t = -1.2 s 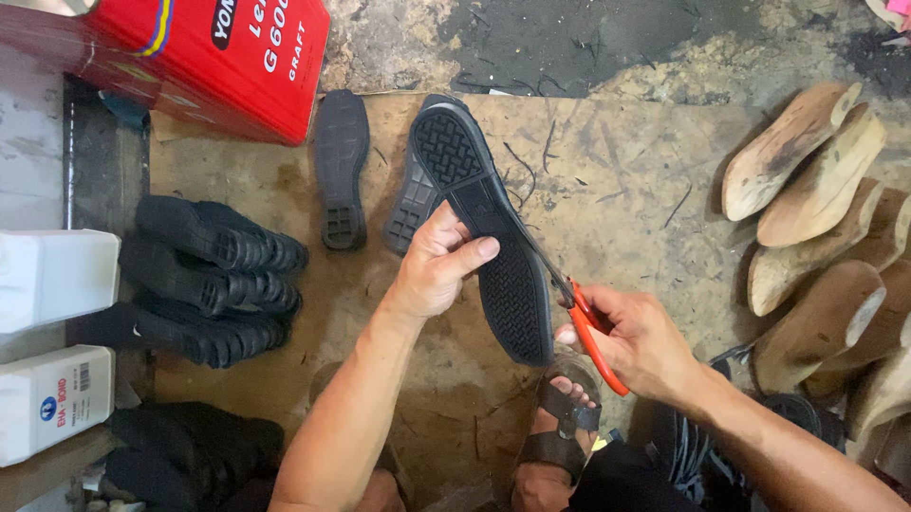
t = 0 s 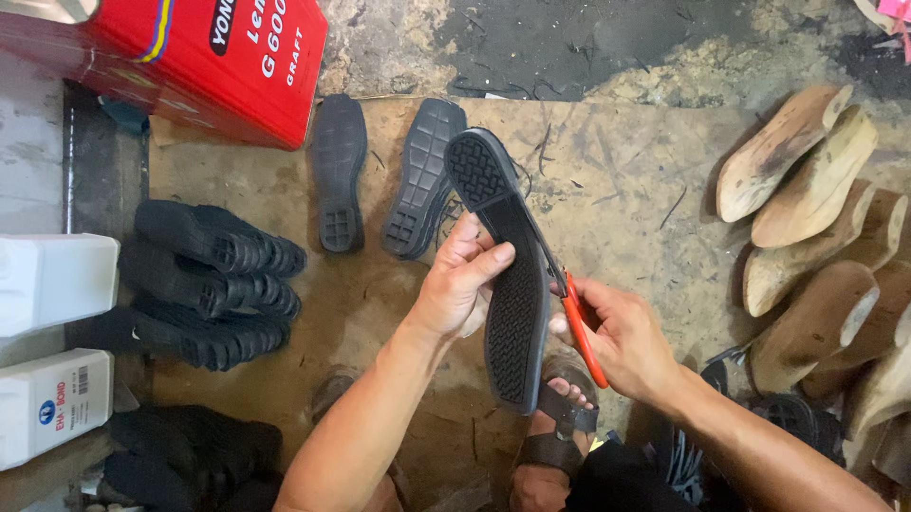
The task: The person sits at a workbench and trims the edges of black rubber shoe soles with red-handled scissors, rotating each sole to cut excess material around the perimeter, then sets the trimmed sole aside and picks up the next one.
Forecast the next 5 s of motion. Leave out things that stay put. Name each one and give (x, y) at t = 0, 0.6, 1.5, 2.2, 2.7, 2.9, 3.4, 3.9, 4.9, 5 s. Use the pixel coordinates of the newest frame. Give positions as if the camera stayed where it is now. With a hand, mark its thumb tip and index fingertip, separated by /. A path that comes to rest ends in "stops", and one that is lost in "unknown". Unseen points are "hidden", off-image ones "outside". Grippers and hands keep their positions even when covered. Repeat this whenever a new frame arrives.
red-handled scissors: (565, 292) (572, 283) (556, 283) (564, 299) (560, 277) (564, 269) (586, 292) (593, 297) (581, 263) (584, 264)
black rubber shoe sole: (510, 263) (523, 280) (494, 259) (474, 236) (502, 247) (516, 259) (492, 253) (475, 260) (461, 317) (458, 317)
left hand: (506, 253)/(512, 212) (524, 271)/(533, 226) (455, 217)/(464, 198) (437, 205)/(448, 189) (471, 228)/(482, 212) (488, 244)/(497, 222) (485, 254)/(489, 229) (463, 261)/(479, 229) (466, 207)/(517, 240) (466, 209)/(514, 246)
right hand: (554, 319)/(556, 285) (562, 303)/(571, 283) (546, 328)/(574, 291) (555, 335)/(568, 301) (542, 317)/(567, 274) (542, 312)/(575, 269) (573, 342)/(601, 303) (591, 348)/(639, 324) (577, 305)/(611, 268) (580, 309)/(616, 272)

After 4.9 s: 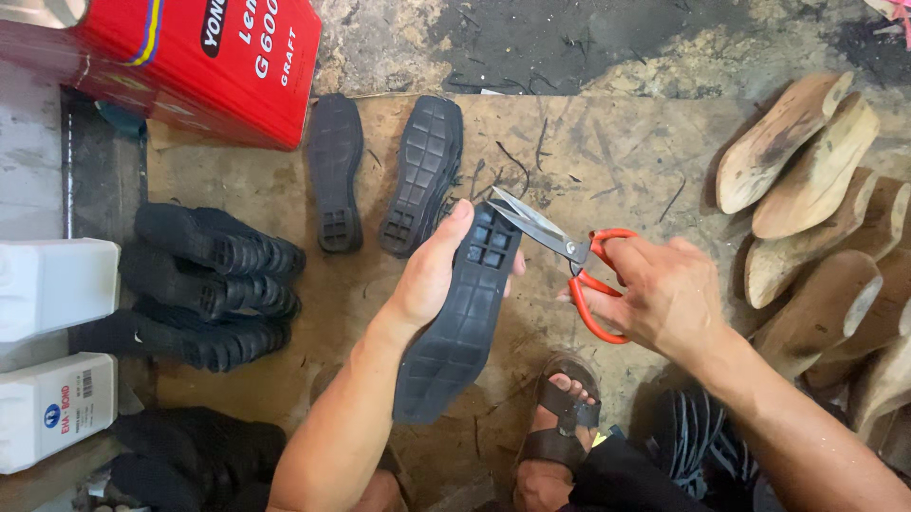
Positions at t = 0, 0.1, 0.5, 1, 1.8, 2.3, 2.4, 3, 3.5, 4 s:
red-handled scissors: (578, 256) (582, 257) (578, 258) (597, 261) (592, 249) (575, 244) (574, 240) (564, 226) (484, 226) (452, 188)
black rubber shoe sole: (461, 313) (457, 313) (451, 320) (445, 325) (315, 101) (331, 163) (316, 138) stops
black rubber shoe sole: (421, 174) (421, 174) (421, 174) (421, 174) (421, 174) (421, 174) (421, 174) (411, 155) (370, 99) (251, 71)
left hand: (461, 202)/(514, 234) (461, 204)/(510, 240) (461, 209)/(502, 257) (475, 213)/(530, 251) (338, 165)/(282, 145) (346, 204)/(299, 185) (359, 194)/(310, 169) (414, 207)/(392, 164) (381, 189)/(400, 171) (311, 144)/(322, 105)
right hand: (575, 298)/(609, 261) (579, 302)/(614, 264) (572, 304)/(607, 260) (598, 305)/(632, 267) (592, 286)/(624, 259) (572, 280)/(613, 262) (571, 278)/(613, 261) (555, 254)/(582, 248) (468, 254)/(485, 248) (425, 231)/(453, 180)

